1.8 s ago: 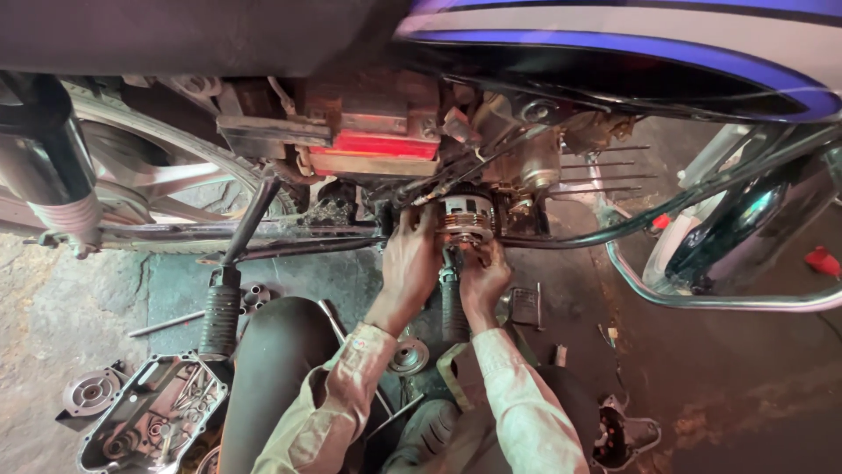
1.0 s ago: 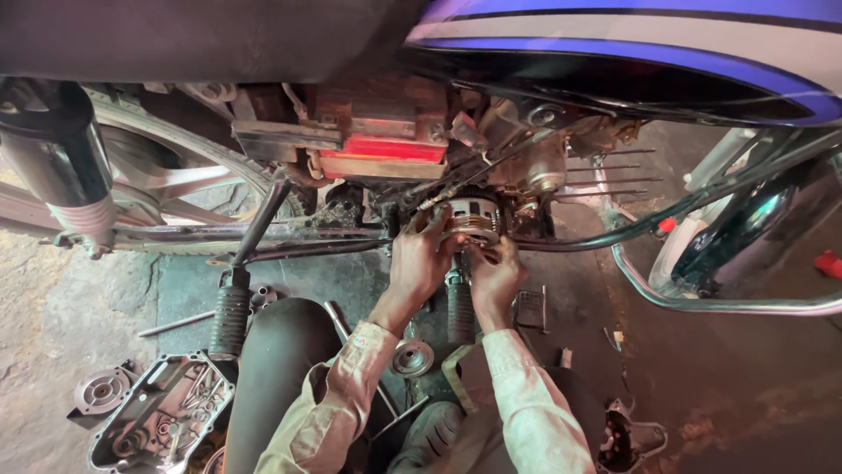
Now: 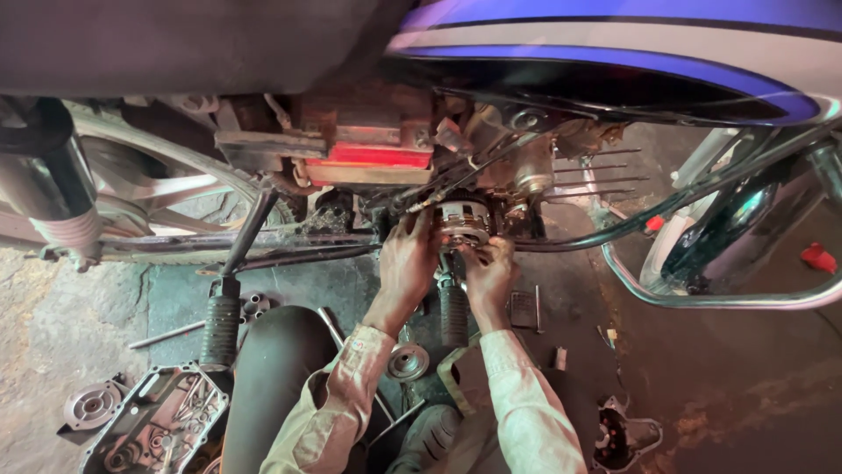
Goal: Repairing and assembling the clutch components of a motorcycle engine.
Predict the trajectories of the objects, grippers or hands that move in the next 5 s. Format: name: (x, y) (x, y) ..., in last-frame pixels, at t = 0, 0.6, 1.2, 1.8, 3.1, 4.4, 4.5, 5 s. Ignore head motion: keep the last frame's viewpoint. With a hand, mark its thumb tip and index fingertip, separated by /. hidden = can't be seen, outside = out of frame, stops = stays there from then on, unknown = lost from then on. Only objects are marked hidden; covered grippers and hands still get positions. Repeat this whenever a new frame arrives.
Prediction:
round clutch plate assembly: (462, 234) (465, 235) (460, 238) (465, 239) (443, 295) (453, 292) (455, 292) (476, 286)
left hand: (441, 236)/(429, 202) (440, 245)/(428, 209) (441, 242)/(428, 229) (437, 240)/(436, 236) (412, 253)/(459, 255) (450, 267)/(465, 248) (450, 264)/(476, 265) (466, 257)/(456, 239)
right hand: (462, 246)/(489, 238) (466, 248)/(490, 241) (464, 247)/(489, 240) (466, 245)/(485, 240) (483, 287)/(486, 277) (462, 319)/(462, 318) (461, 320)/(462, 319) (509, 266)/(464, 254)

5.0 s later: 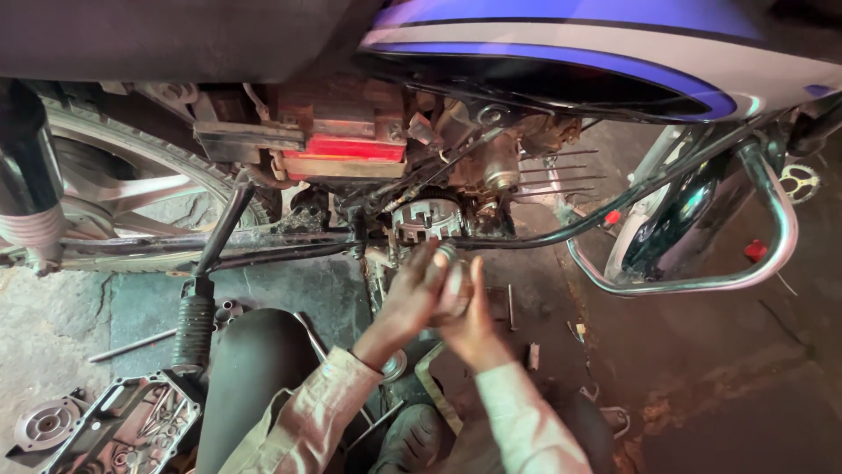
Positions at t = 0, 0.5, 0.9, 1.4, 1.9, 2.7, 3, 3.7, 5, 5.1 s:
round clutch plate assembly: (451, 283) (463, 274) (441, 266) (429, 239) (429, 235) (426, 236) (429, 236) (435, 234) stops
left hand: (439, 255)/(429, 239) (431, 291)/(427, 252) (405, 254)/(392, 209) (406, 260)/(403, 209) (406, 254)/(408, 211) (403, 255)/(409, 209) (404, 254)/(399, 205) (409, 251)/(398, 206) stops
right hand: (481, 262)/(438, 253) (509, 255)/(453, 234) (470, 248)/(441, 246) (450, 223)/(436, 221) (448, 224)/(441, 224) (450, 225)/(436, 220) (454, 223)/(430, 216) (423, 244)/(455, 232) (427, 228)/(450, 226) (428, 230)/(447, 228)

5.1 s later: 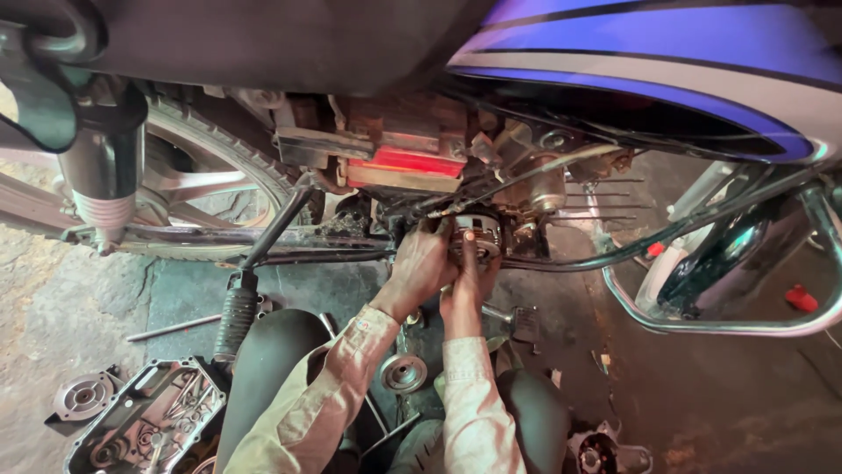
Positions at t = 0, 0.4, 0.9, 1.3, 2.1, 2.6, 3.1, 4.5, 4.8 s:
right hand: (468, 239)/(484, 240) (485, 239)/(482, 241) (487, 233)/(482, 231) (484, 238)/(486, 239) (498, 237)/(485, 231) (506, 245)/(472, 238) (484, 246)/(473, 240) (481, 248)/(477, 246) (469, 242)/(484, 241)

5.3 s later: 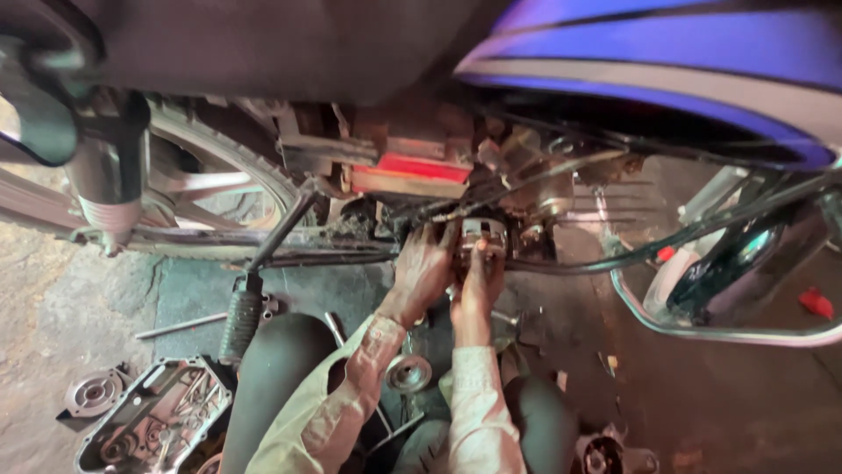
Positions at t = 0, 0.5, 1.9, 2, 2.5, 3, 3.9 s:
left hand: (455, 265)/(456, 217) (458, 267)/(453, 220) (465, 264)/(466, 238) (469, 264)/(471, 236) (473, 257)/(461, 215) (474, 260)/(470, 219) (452, 256)/(464, 219)
right hand: (479, 245)/(482, 249) (497, 261)/(493, 250) (491, 259)/(487, 247) (482, 260)/(491, 247) (480, 251)/(497, 242) (486, 249)/(496, 244) (394, 383)/(393, 380)

